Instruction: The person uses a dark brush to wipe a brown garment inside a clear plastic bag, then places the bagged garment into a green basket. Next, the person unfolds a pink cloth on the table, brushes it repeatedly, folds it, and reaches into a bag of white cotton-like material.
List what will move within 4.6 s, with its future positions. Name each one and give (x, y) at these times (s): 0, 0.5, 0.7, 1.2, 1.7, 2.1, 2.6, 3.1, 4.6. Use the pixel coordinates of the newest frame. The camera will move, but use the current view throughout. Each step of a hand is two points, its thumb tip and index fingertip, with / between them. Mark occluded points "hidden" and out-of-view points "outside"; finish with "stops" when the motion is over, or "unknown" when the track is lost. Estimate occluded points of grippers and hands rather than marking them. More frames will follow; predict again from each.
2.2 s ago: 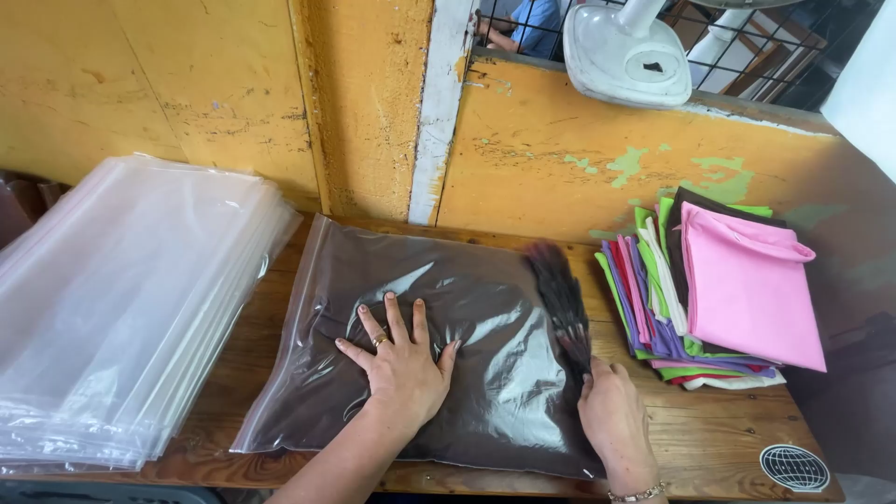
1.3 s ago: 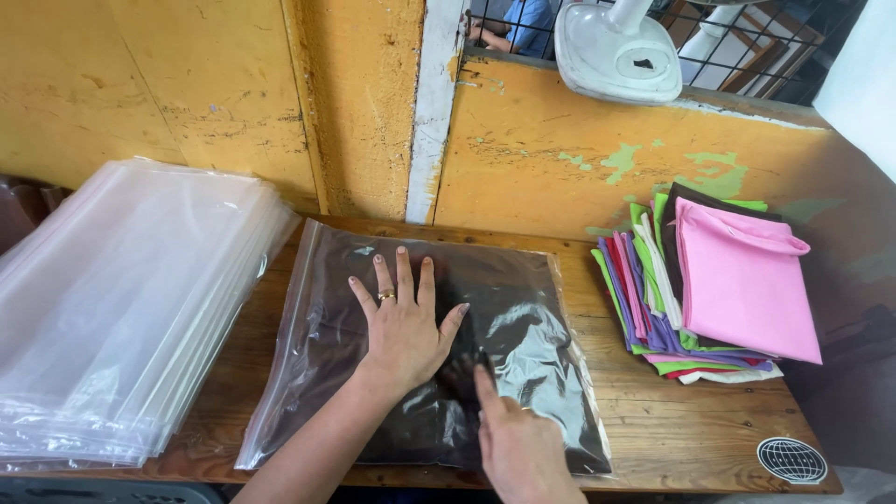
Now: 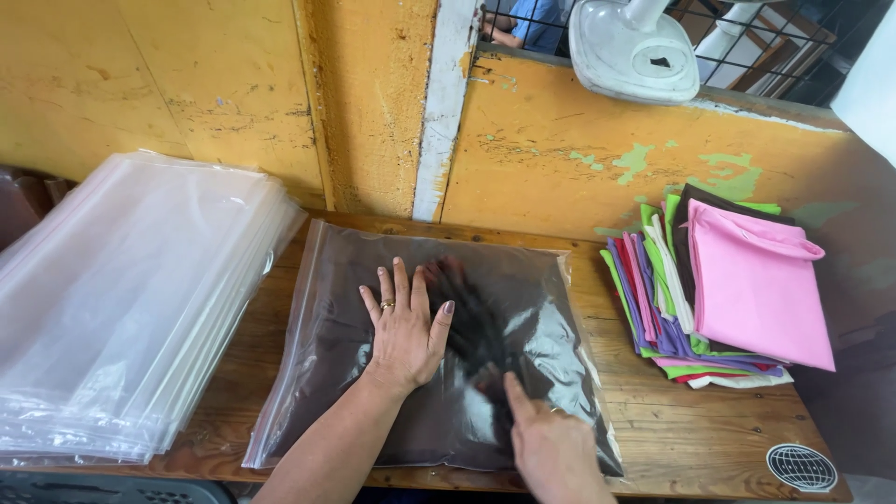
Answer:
dark feather brush: (484, 357) (435, 343) (540, 311) (544, 323) (555, 332) (519, 340) (490, 343) (436, 338) (500, 260)
left hand: (448, 302)/(418, 270) (432, 305)/(398, 258) (443, 305)/(412, 260) (447, 307)/(420, 266) (459, 312)/(430, 279) (452, 321)/(429, 283) (453, 326)/(428, 289) (422, 315)/(380, 262) (467, 341)/(449, 304)
right hand: (512, 423)/(511, 374) (464, 388)/(458, 348) (552, 351)/(551, 320) (562, 379)/(562, 344) (570, 395)/(572, 359) (536, 416)/(542, 369) (523, 406)/(520, 364) (459, 381)/(450, 353) (510, 287)/(523, 262)

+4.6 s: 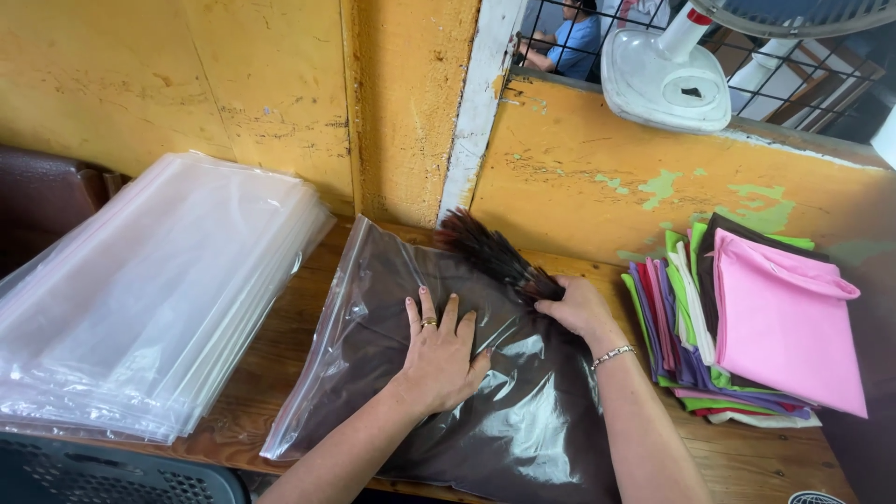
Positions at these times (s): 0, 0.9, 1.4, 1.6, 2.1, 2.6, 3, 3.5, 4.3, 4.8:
dark feather brush: (524, 277) (663, 331) (616, 348) (520, 349) (534, 347) (451, 344) (568, 331) (547, 321) (608, 357) (516, 366)
brown garment in clear zip bag: (451, 361) (483, 301) (488, 350) (489, 347) (465, 350) stops
left hand: (487, 354)/(471, 316) (523, 376)/(494, 325) (521, 423)/(511, 407) (486, 361)/(457, 310) (457, 377)/(441, 324) (459, 388)/(448, 357) (472, 385)/(462, 334) stops
right hand: (533, 304)/(547, 281) (637, 385)/(622, 386) (606, 400)/(612, 380) (533, 398)/(544, 354) (547, 401)/(550, 363) (475, 395)/(471, 358) (581, 351)/(584, 327) (568, 347)/(554, 331) (615, 395)/(620, 372) (536, 415)/(538, 378)

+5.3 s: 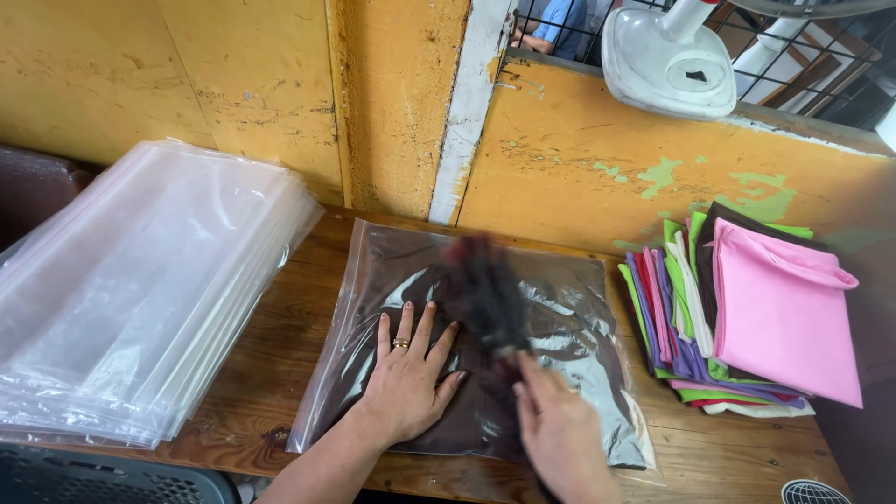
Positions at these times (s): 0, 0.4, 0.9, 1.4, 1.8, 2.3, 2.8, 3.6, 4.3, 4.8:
dark feather brush: (503, 340) (610, 352) (531, 334) (437, 311) (454, 290) (478, 313) (499, 296) (455, 380) (574, 336) (576, 341)
left hand: (464, 373)/(455, 324) (461, 372)/(454, 324) (462, 373)/(450, 322) (433, 405)/(405, 307) (439, 359)/(410, 305) (449, 353)/(407, 304) (434, 363)/(401, 300) (443, 363)/(414, 305) (460, 360)/(420, 308) (459, 356)/(421, 308)
right hand: (522, 389)/(521, 353) (616, 388)/(621, 364) (553, 373)/(547, 345) (453, 340)/(455, 330) (476, 315)/(472, 294) (548, 364)/(528, 343) (548, 341)/(567, 363) (517, 421)/(515, 406) (615, 423)/(624, 415) (621, 433)/(626, 414)

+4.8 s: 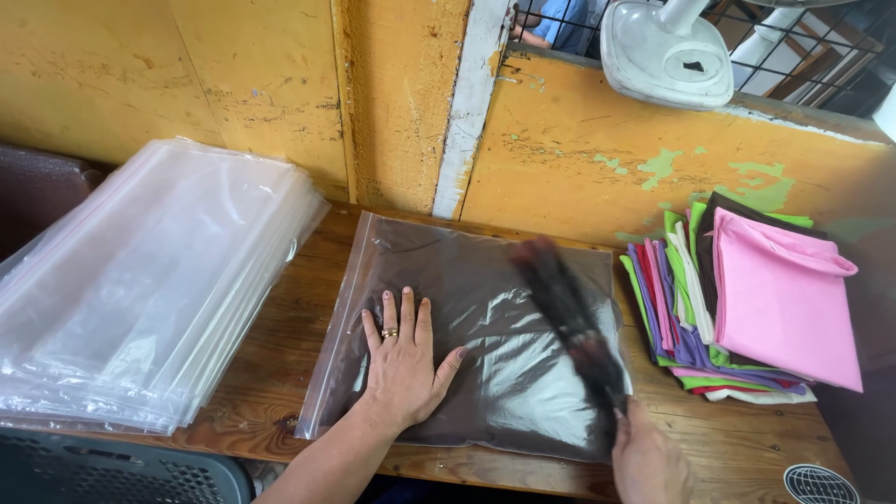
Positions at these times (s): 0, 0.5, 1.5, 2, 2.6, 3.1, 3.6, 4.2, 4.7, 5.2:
dark feather brush: (578, 333) (534, 331) (473, 364) (501, 356) (462, 367) (550, 333) (586, 327) (506, 303) (453, 272) (460, 264)
left hand: (462, 347)/(424, 301) (457, 345)/(417, 294) (451, 345)/(410, 288) (453, 342)/(412, 288) (451, 343)/(410, 289) (454, 343)/(414, 288) (456, 344)/(418, 289) (450, 344)/(411, 289) stops
right hand: (623, 422)/(628, 404) (595, 405)/(596, 383) (541, 450)/(535, 409) (559, 450)/(559, 414) (510, 423)/(502, 389) (591, 416)/(593, 389) (621, 415)/(625, 394) (549, 364)/(547, 346) (511, 308)/(502, 303) (518, 298)/(510, 292)

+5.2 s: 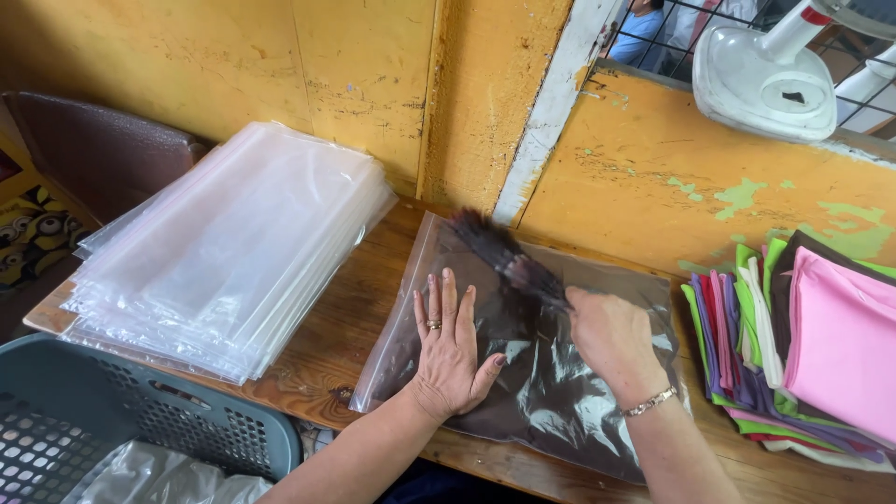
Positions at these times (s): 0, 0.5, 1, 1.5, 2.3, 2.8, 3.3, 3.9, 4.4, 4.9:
dark feather brush: (518, 269) (584, 319) (628, 380) (637, 391) (570, 360) (642, 332) (670, 352) (666, 352) (695, 385) (695, 385)
left hand: (508, 360)/(472, 287) (505, 355)/(477, 287) (510, 351)/(483, 291) (517, 355)/(490, 300) (579, 385)/(553, 310) (573, 378)/(552, 313) (570, 368)/(550, 301) (558, 365)/(537, 292) (565, 360)/(537, 312) (567, 357)/(537, 309)
right hand: (575, 309)/(567, 302) (646, 383)/(642, 377) (670, 479)/(685, 455) (668, 500)/(688, 471) (627, 455)/(632, 423) (641, 438)/(654, 421) (680, 425)/(686, 407) (685, 421)/(686, 401) (605, 348)/(638, 319) (588, 346)/(612, 317)

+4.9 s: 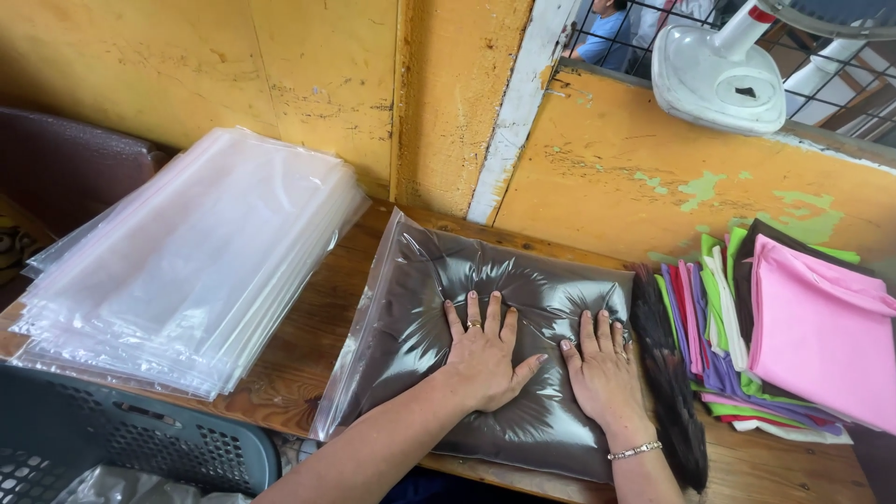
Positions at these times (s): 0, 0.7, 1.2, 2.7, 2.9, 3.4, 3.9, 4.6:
left hand: (544, 355)/(514, 308) (547, 357)/(514, 308) (540, 351)/(514, 312) (481, 305)/(455, 263) (472, 282)/(447, 258) (509, 350)/(484, 297) (507, 351)/(483, 299) (441, 404)/(452, 316)
right hand: (566, 342)/(587, 312) (565, 341)/(586, 312) (566, 344)/(586, 314) (542, 332)/(565, 299) (547, 334)/(572, 300) (529, 359)/(550, 318) (549, 359)/(570, 323) (579, 390)/(584, 397)

